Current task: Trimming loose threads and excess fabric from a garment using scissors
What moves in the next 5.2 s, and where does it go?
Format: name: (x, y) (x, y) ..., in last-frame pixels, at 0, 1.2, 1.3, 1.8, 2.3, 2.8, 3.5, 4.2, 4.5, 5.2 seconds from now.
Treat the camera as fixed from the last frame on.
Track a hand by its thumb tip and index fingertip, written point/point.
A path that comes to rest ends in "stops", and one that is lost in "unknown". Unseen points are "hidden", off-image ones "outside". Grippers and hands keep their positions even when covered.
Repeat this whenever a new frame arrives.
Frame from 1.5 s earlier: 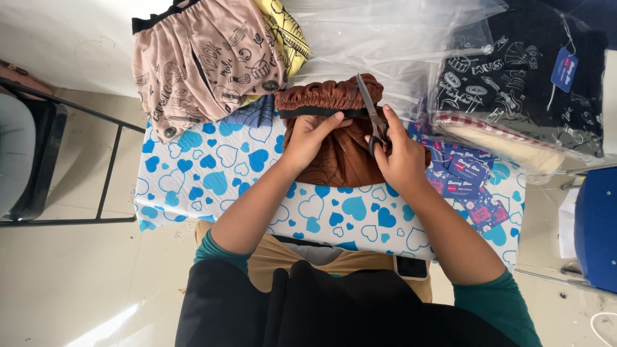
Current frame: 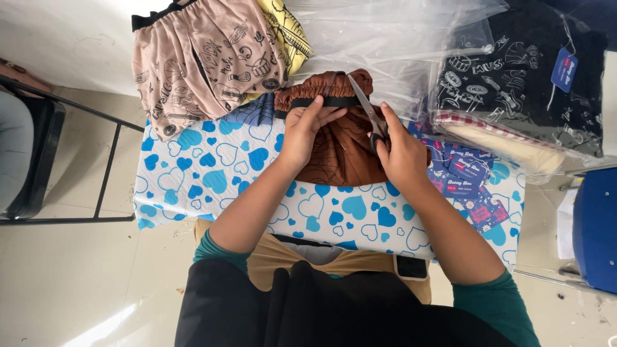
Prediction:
black-handled scissors: (371, 115) (373, 114) (374, 115) (378, 110) (375, 111) (372, 117) (375, 117) (396, 126) (420, 118) (381, 125)
left hand: (322, 97)/(341, 103) (315, 96)/(337, 92) (316, 98)/(332, 87) (324, 103)/(329, 85) (320, 97)/(329, 79) (344, 114)/(352, 100) (342, 109)/(355, 109) (361, 129)/(367, 123) (330, 104)/(339, 100) (350, 121)/(338, 86)
right hand: (377, 137)/(385, 103) (373, 137)/(389, 106) (369, 139)/(387, 105) (377, 136)/(392, 103) (372, 136)/(390, 104) (367, 139)/(386, 107) (373, 138)/(391, 111) (385, 129)/(404, 112) (412, 118)/(428, 102) (373, 139)/(389, 114)

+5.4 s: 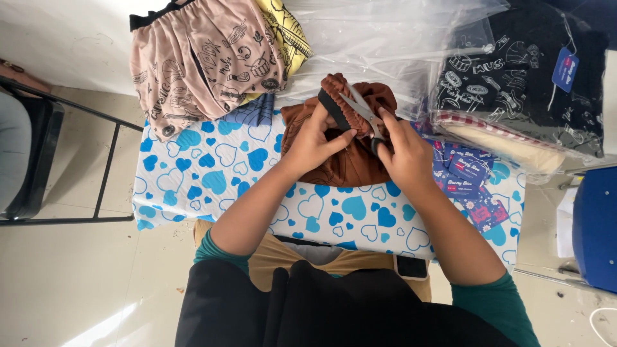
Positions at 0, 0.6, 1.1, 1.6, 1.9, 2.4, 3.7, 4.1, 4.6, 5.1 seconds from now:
black-handled scissors: (371, 119) (379, 117) (384, 112) (385, 110) (385, 109) (375, 117) (364, 127) (374, 143) (401, 122) (374, 122)
left hand: (356, 131)/(342, 85) (353, 134)/(342, 85) (354, 134)/(347, 87) (353, 135)/(345, 87) (331, 111)/(310, 70) (336, 113)/(308, 72) (308, 105)/(326, 89) (325, 104)/(331, 90) (349, 135)/(320, 102) (309, 101)/(304, 77)
right hand: (380, 137)/(383, 113) (387, 132)/(386, 111) (386, 133)/(391, 108) (387, 134)/(393, 109) (383, 131)/(393, 109) (386, 133)/(384, 114) (375, 143)/(375, 119) (360, 160)/(377, 130) (386, 134)/(398, 114) (367, 146)/(375, 123)

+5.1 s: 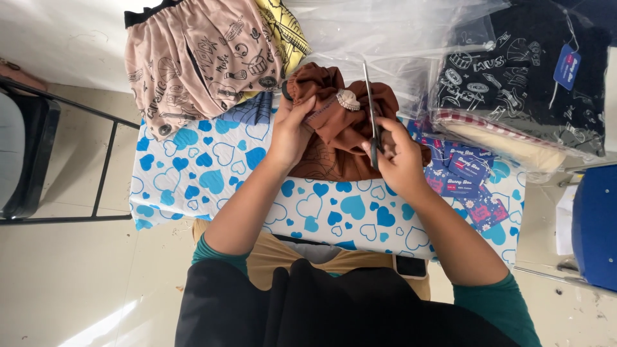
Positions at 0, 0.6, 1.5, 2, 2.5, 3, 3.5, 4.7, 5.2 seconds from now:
black-handled scissors: (373, 120) (374, 117) (353, 134) (358, 129) (358, 126) (355, 129) (357, 125) (389, 130) (365, 120)
left hand: (307, 99)/(302, 75) (315, 106)/(312, 80) (305, 108)/(307, 94) (302, 97)/(307, 92) (304, 94)/(309, 96) (305, 97)/(312, 98) (302, 95)/(310, 99) (294, 87)/(313, 74) (339, 123)/(317, 78)
right hand: (366, 145)/(374, 121) (377, 138)/(384, 116) (364, 152)/(363, 129) (370, 148)/(367, 126) (363, 147)/(369, 122) (364, 150)/(363, 124) (362, 147)/(368, 123) (370, 149)/(392, 125) (363, 143)/(371, 120)

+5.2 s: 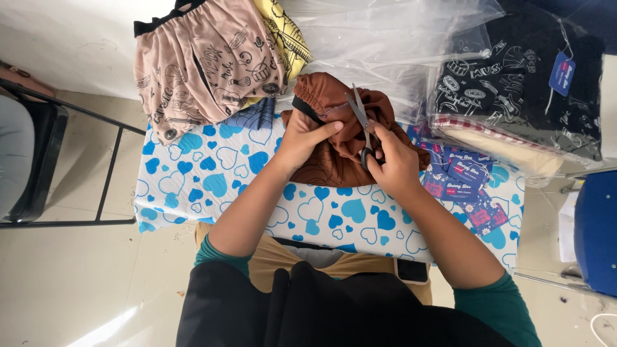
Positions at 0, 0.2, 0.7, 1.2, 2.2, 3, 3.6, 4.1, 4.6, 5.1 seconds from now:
black-handled scissors: (365, 126) (366, 123) (374, 126) (378, 121) (373, 120) (373, 120) (372, 121) (373, 121) (373, 130) (371, 130)
left hand: (340, 128)/(318, 85) (339, 127)/(321, 86) (332, 126)/(321, 90) (322, 119)/(323, 94) (335, 123)/(336, 97) (331, 125)/(332, 100) (343, 121)/(332, 91) (350, 127)/(338, 95) (347, 123)/(337, 97) (344, 122)/(333, 95)
right hand: (363, 148)/(371, 125) (362, 148)/(373, 124) (364, 148)/(380, 122) (367, 146)/(382, 121) (369, 143)/(381, 121) (367, 146)/(379, 124) (372, 143)/(381, 122) (377, 145)/(382, 123) (365, 149)/(381, 123) (372, 150)/(384, 126)

